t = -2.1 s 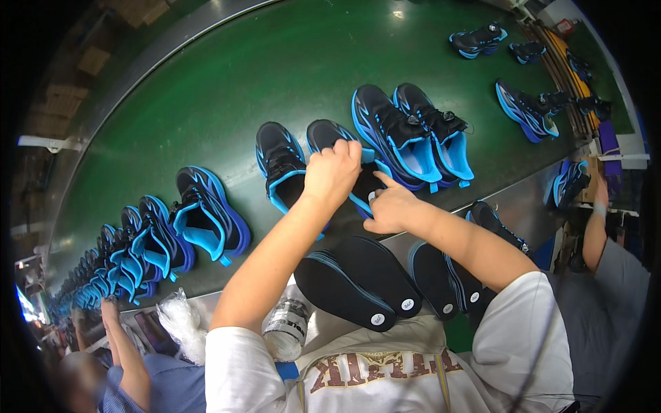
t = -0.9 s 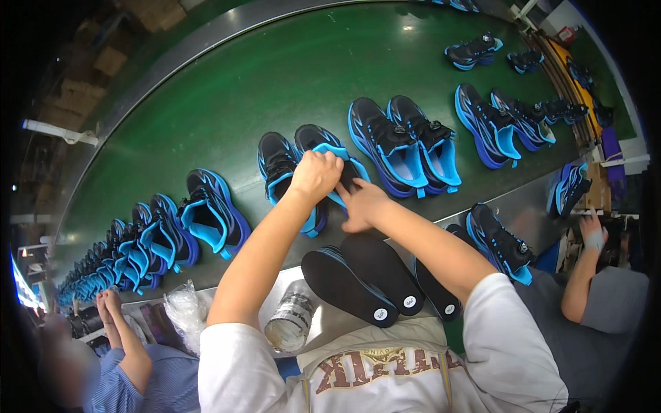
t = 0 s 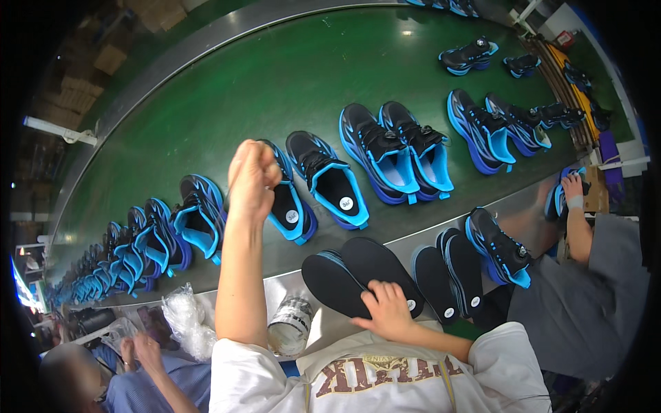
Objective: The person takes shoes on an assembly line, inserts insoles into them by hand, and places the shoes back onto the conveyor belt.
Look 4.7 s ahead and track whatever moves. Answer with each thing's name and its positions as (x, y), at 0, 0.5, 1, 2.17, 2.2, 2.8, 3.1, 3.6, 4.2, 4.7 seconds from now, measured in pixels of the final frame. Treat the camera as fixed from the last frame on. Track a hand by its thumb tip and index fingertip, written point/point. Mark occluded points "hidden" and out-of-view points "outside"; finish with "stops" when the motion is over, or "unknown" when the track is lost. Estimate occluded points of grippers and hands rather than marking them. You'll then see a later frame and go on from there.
black and blue sneaker: (375, 153) (375, 158) (373, 167) (368, 169) (367, 169) (372, 166) (372, 168) (375, 168) stops
black insole with blue underside: (378, 274) (420, 242) (389, 175) (385, 175) (385, 175) (395, 197) (393, 195) (390, 186) stops
black insole with blue underside: hidden hidden hidden hidden hidden hidden hidden (413, 255) (421, 253) (443, 244)
left hand: (273, 139)/(276, 155) (386, 136)/(371, 128) (373, 132)/(366, 146) (382, 140)/(370, 153) (382, 140)/(370, 152) (387, 153)/(375, 153) (374, 146)/(359, 142) (383, 160)/(372, 151) (351, 122)/(353, 110) (425, 138)/(412, 125)
right hand: (356, 321)/(365, 300) (443, 260)/(447, 237) (404, 192)/(405, 191) (393, 195)/(394, 192) (392, 195)/(393, 192) (368, 182)/(359, 174) (376, 186)/(374, 179) (408, 220)/(412, 210) (423, 276)/(426, 248) (470, 266)/(469, 255)

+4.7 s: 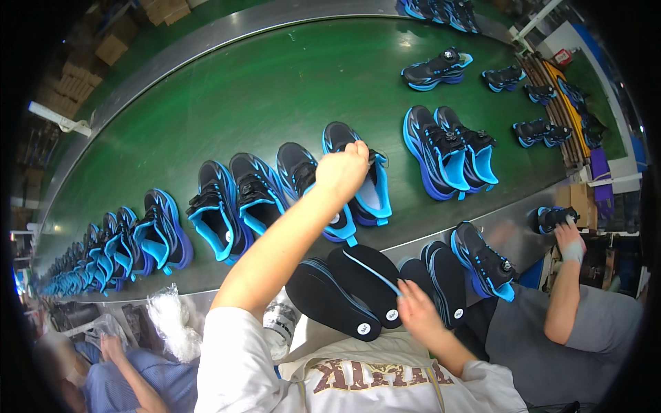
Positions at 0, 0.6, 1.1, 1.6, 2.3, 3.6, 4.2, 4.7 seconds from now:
black and blue sneaker: (360, 176) (361, 175) (365, 174) (362, 175) (365, 178) (373, 170) stops
black insole with blue underside: (376, 274) (370, 174) (375, 178) (371, 179) (371, 182) (382, 181) stops
black insole with blue underside: hidden hidden hidden hidden (387, 277) (411, 273) (469, 170) (447, 160)
left hand: (367, 161)/(355, 147) (369, 152)/(354, 158) (367, 148)/(351, 159) (366, 152)/(346, 165) (361, 158)/(354, 145) (366, 125)/(362, 141) (449, 131)/(428, 137) (441, 131)/(423, 139)
right hand: (411, 296)/(410, 285) (377, 195)/(379, 189) (392, 205)/(393, 201) (373, 193)/(375, 192) (383, 213)/(390, 208) (374, 320)/(378, 289) (471, 185)/(474, 186) (444, 183)/(450, 175)

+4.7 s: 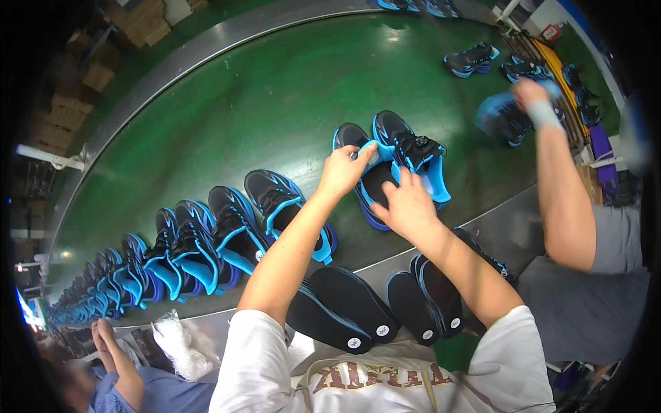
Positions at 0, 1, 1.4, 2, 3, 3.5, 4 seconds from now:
black and blue sneaker: (367, 176) (369, 179) (376, 176) (354, 185) (338, 181) stops
black insole with blue underside: (378, 184) (383, 180) (386, 189) (361, 197) stops
black insole with blue underside: hidden hidden hidden hidden (476, 241) (416, 165) (414, 167)
left hand: (375, 146)/(361, 156) (380, 161)/(371, 151) (374, 168)/(368, 162) (354, 163)/(348, 175) (425, 155)/(413, 135) (420, 137)/(401, 145) (419, 145)/(405, 150)
right hand: (385, 207)/(394, 196) (387, 204)/(386, 200) (381, 222)/(395, 217) (379, 241)/(380, 218) (488, 247)/(484, 247) (421, 182)/(421, 177) (419, 184)/(419, 184)

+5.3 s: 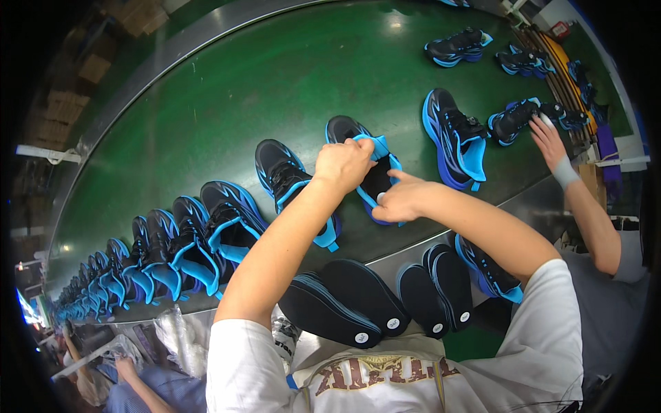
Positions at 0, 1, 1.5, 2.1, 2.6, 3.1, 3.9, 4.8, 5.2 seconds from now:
black and blue sneaker: (366, 168) (345, 184) stops
black insole with blue underside: (376, 181) (357, 199) stops
clear cup with printed label: (284, 337) (283, 347) (292, 344) (301, 328) (345, 384) (316, 266) (279, 255) (301, 317) (331, 405)
left hand: (370, 163)/(358, 150) (281, 358)/(270, 361) (302, 340)/(289, 340) (316, 351)/(310, 342) (357, 394)/(343, 390) (374, 339)/(366, 339) (376, 334)/(370, 335) (353, 353)/(345, 360) (335, 408)/(289, 409)
right hand: (382, 217)/(395, 216) (363, 299)/(356, 289) (304, 360)/(289, 327) (318, 337)/(308, 310) (353, 387)/(336, 372) (312, 279)/(308, 258) (270, 262)/(267, 258) (318, 337)/(321, 315) (355, 401)/(325, 382)

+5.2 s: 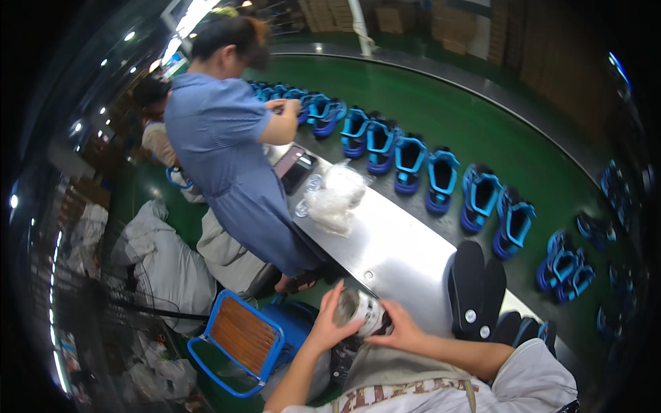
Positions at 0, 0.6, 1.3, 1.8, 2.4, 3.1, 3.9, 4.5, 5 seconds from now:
black and blue sneaker: (556, 260) (556, 260) (550, 250) (535, 244) (535, 248) (535, 254) (545, 240) (526, 242) (535, 248)
black insole with blue underside: (493, 292) (500, 294) (585, 258) (550, 242) (547, 244) (543, 250) (553, 240) (540, 245) (551, 248)
clear cup with printed label: (362, 312) (427, 255) hidden hidden hidden hidden (468, 273) stops
left hand: (367, 314)/(343, 273) (434, 255)/(424, 225) (567, 235)/(565, 226) (553, 222)/(546, 225) (551, 225)/(545, 224) (550, 219)/(548, 213) (549, 201)/(547, 199) (541, 232)/(547, 217) (549, 236)/(547, 225)
right hand: (374, 333)/(384, 293) (455, 302)/(472, 291) (574, 283)/(575, 285) (541, 261)/(540, 261) (538, 261)/(538, 265) (533, 272)/(530, 269) (520, 301)/(532, 287) (517, 258)/(526, 240) (537, 288)/(542, 284)

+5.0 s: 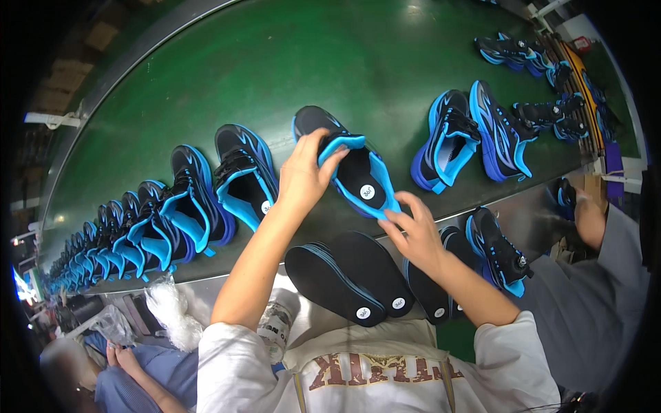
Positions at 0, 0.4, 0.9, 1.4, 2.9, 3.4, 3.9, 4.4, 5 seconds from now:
black and blue sneaker: (346, 165) (342, 164) (330, 161) stops
black and blue sneaker: (445, 141) (445, 141) (457, 143) (408, 148) (406, 156) (413, 159) (421, 163) (430, 156) (430, 156)
black insole with blue underside: hidden (376, 266) (381, 264) (504, 240) (414, 165) (428, 172) (437, 169) stops
left hand: (341, 159)/(327, 141) (321, 140)/(309, 129) (456, 137)/(463, 99) (404, 110)/(389, 104) (404, 132)/(390, 140) (406, 146)/(403, 136) (407, 177)/(405, 165) (346, 58)/(339, 71) (554, 388)/(584, 379)
right hand: (386, 230)/(390, 219) (380, 253)/(385, 224) (383, 295)/(397, 265) (505, 236)/(500, 240) (413, 185)/(417, 182) (421, 209)/(432, 201) (440, 237)/(443, 223) (391, 295)/(396, 269) (421, 301)/(426, 274)

